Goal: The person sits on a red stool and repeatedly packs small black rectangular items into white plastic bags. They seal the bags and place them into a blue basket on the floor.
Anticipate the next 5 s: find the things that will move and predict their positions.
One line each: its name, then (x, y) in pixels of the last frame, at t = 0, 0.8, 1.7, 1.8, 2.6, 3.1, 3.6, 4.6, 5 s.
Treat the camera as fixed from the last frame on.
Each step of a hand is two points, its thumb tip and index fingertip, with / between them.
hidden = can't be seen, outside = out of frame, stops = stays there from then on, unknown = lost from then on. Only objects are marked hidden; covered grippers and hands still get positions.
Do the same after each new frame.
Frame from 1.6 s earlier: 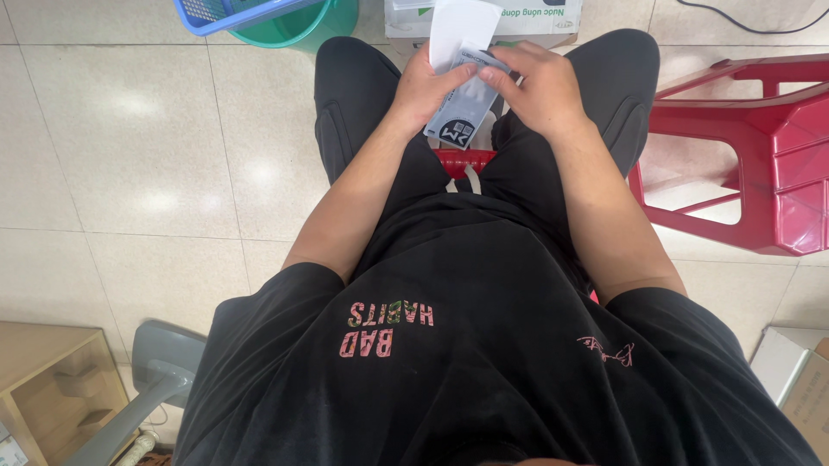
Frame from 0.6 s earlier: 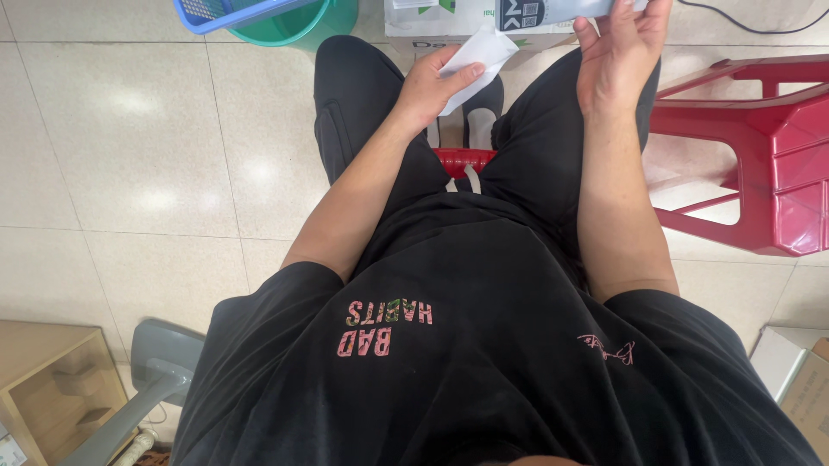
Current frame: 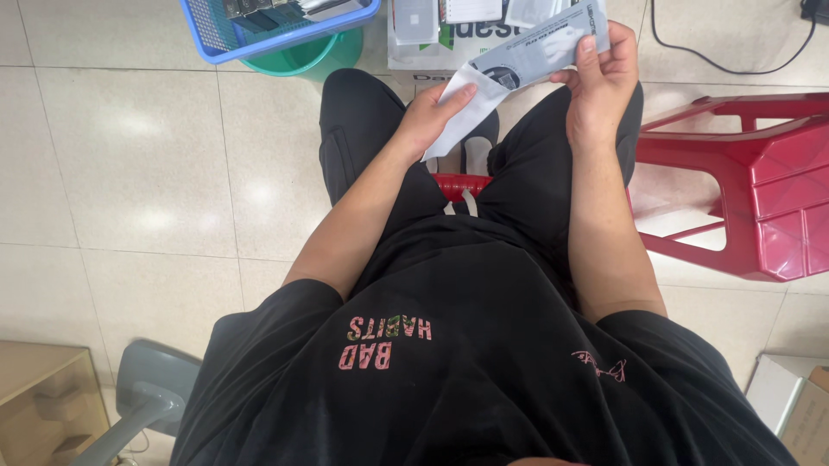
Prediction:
grey printed screen protector: (539, 52) (460, 129) hidden hidden hidden hidden hidden hidden hidden
white translucent sleeve: (464, 110) (461, 133) (545, 2) stops
white translucent sleeve: (414, 19) (414, 19) (414, 19) (414, 19) (414, 19) (418, 22) (428, 34) (480, 102) (463, 66)
black printed screen protector: hidden hidden hidden hidden (418, 19) (418, 22) (429, 35) (482, 99) (486, 58)
left hand: (475, 94)/(482, 102) (476, 98)/(481, 98) (469, 90)/(468, 96) (478, 103)/(476, 112) (473, 141)/(474, 152) (470, 112)/(469, 126) (415, 47)/(414, 47) (487, 117)/(484, 92) (441, 67)/(440, 60)
right hand: (589, 43)/(594, 35) (483, 113)/(483, 90) outside (512, 17)/(523, 11) (438, 49)/(436, 65) (434, 47)/(445, 44) (467, 67)/(464, 67) (514, 59)/(514, 63) (527, 56)/(529, 64)

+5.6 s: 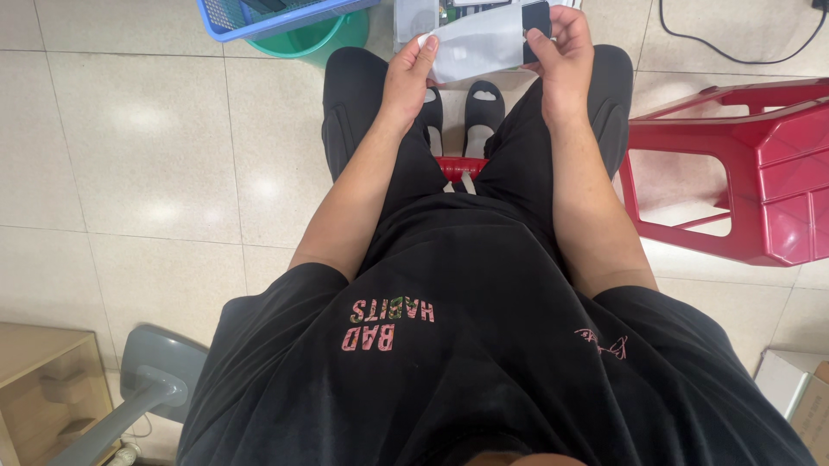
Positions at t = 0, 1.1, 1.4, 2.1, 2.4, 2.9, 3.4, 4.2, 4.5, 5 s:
white translucent sleeve: (475, 44) (470, 51) (468, 56) (471, 49) (465, 50) (459, 52) (440, 82) stops
black printed screen protector: (531, 28) (538, 30) (538, 32) (542, 25) (532, 33) (529, 33) (497, 55) stops
left hand: (439, 37)/(457, 41) (427, 32)/(439, 33) (451, 49)/(451, 40) (425, 34)/(435, 62) (416, 35)/(429, 48) (444, 39)/(421, 21) (481, 108)/(482, 45) (474, 112)/(475, 50) (472, 111)/(479, 54) (500, 112)/(484, 52)
right hand: (532, 33)/(547, 16) (503, 50)/(522, 54) (499, 53)/(525, 60) (520, 37)/(535, 60) (514, 45)/(520, 60) (500, 53)/(513, 56) (470, 86)/(486, 84) (481, 85)/(476, 77) (478, 89)/(473, 85) (474, 86)/(484, 83)

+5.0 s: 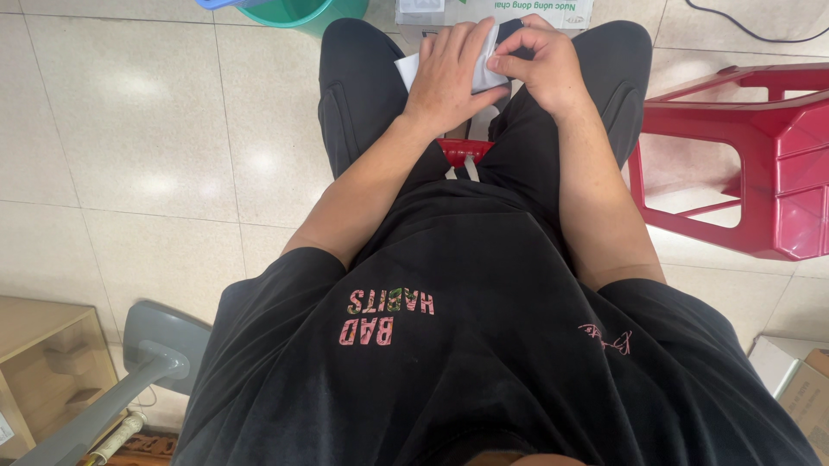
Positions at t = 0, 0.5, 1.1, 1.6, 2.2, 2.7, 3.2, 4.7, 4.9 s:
white translucent sleeve: (452, 65) (457, 65) (456, 68) (459, 66) (463, 65) (515, 61) (476, 45) (459, 67) (464, 69)
black printed screen protector: (509, 32) (512, 26) (510, 28) (513, 26) (508, 25) (570, 26) (637, 27) (499, 81) (499, 84)
left hand: (512, 95)/(497, 29) (495, 88)/(504, 23) (490, 87)/(501, 18) (488, 87)/(500, 19) (493, 87)/(491, 16) (500, 93)/(497, 77) (485, 54)/(488, 49) (475, 35)/(473, 38) (484, 39)/(502, 50)
right hand: (485, 66)/(496, 63) (495, 61)/(497, 54) (499, 56)/(500, 56) (502, 53)/(507, 53) (504, 41)/(509, 42) unknown

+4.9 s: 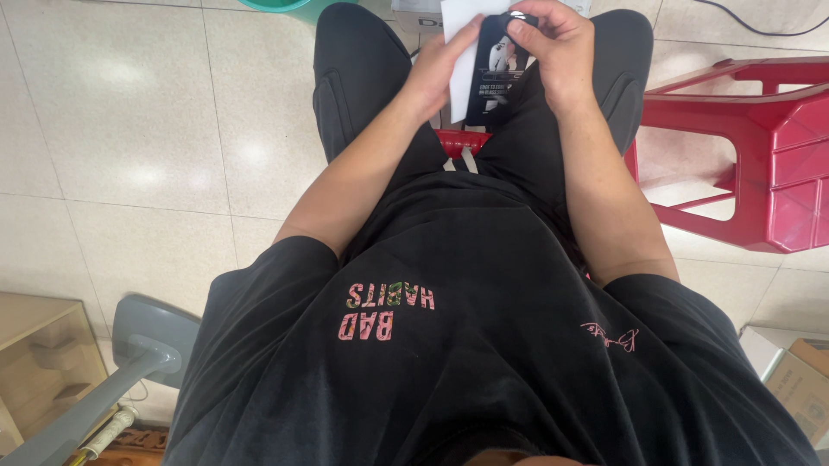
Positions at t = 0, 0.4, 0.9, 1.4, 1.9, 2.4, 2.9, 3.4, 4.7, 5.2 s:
white translucent sleeve: (462, 54) (482, 79) (469, 72) (467, 124) hidden hidden hidden hidden hidden hidden
black printed screen protector: (499, 70) (501, 66) (501, 69) (493, 69) (441, 27) (423, 27) (432, 29) (441, 26) (461, 32) (458, 60)
left hand: (484, 22)/(501, 34) (487, 22)/(537, 70) (474, 14)/(537, 53) (484, 26)/(523, 75) outside/(462, 5) outside outside outside (414, 7)/(471, 8) (423, 10)/(456, 7)
right hand: (507, 23)/(513, 8) (524, 11)/(531, 4) (515, 19)/(521, 5) (510, 16)/outside (416, 151)/(426, 61) (419, 150)/(423, 70) (414, 143)/(423, 55) (411, 125)/(435, 38) (415, 114)/(440, 29) (448, 77)/outside

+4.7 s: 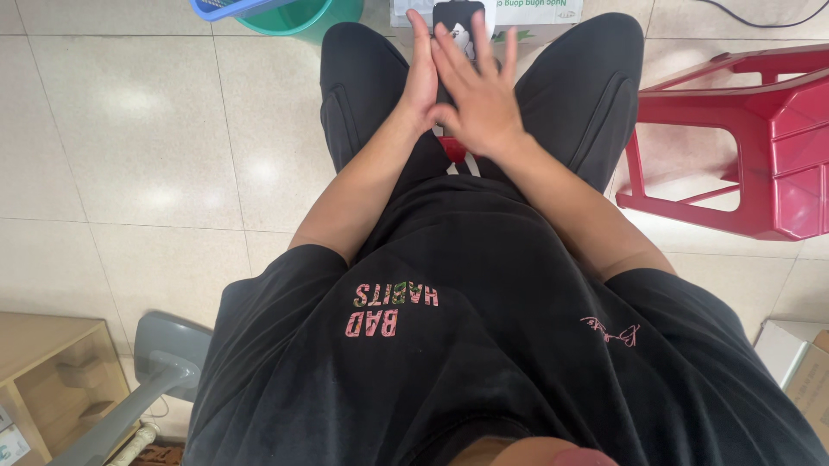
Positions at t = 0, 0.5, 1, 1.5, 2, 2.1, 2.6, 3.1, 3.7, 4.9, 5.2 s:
white translucent sleeve: hidden hidden hidden (374, 11) (442, 33) (452, 20) (444, 26) (480, 13) (469, 51) (463, 19) (471, 39)
black printed screen protector: (457, 39) (456, 66) (447, 59) (427, 36) (435, 33) (430, 28) (410, 31) (448, 36) (504, 41) (570, 5) (583, 23)
left hand: (411, 18)/(466, 16) (419, 20)/(452, 16) (426, 10)/(455, 23) outside/(421, 10) outside outside outside (412, 5)/(458, 4) (477, 25)/(498, 31) (472, 28)/(498, 3) (484, 40)/(520, 30)
right hand: (416, 118)/(436, 37) (446, 81)/(472, 2) (454, 90)/(454, 18) (451, 91)/(469, 68) (470, 71)/(468, 68) (441, 92)/(439, 75) (408, 141)/(412, 68) (430, 105)/(444, 20) (496, 26)/outside outside outside

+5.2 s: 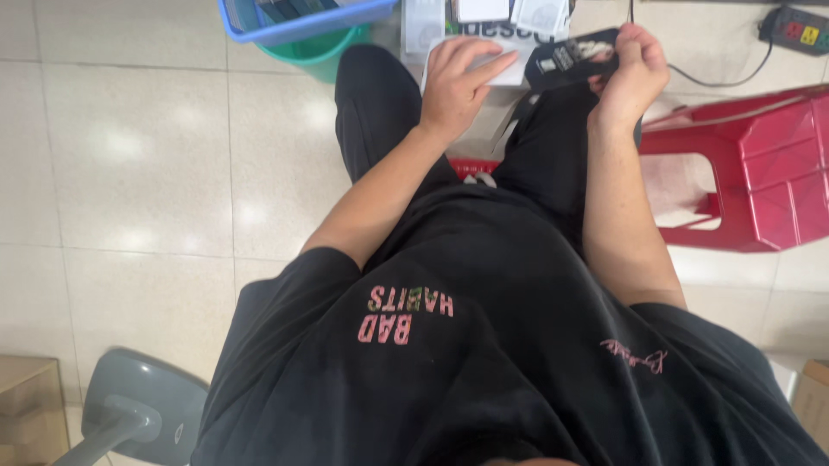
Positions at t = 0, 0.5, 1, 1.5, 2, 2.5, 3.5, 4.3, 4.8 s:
white translucent sleeve: (479, 63) (481, 70) (470, 78) (449, 67) (451, 63) (457, 80) (469, 65) (473, 71) (474, 93)
black printed screen protector: (576, 58) (586, 57) (566, 44) (546, 50) (533, 49) (523, 60) (533, 49) (530, 58) (518, 73)
left hand: (490, 68)/(526, 53) (516, 72)/(538, 69) (496, 97)/(519, 74) (492, 75)/(511, 53) (493, 79)/(496, 64) (497, 80)/(487, 87) (488, 60)/(488, 53) (496, 69)/(467, 85) (495, 92)/(468, 104)
right hand: (630, 37)/(628, 29) (642, 25)/(641, 22) (623, 7)/(611, 16) (568, 49)/(590, 32) (567, 41)/(577, 48) (567, 37)/(573, 53) (570, 20)/(582, 55) (554, 30)/(590, 65) (521, 46)/(549, 76)

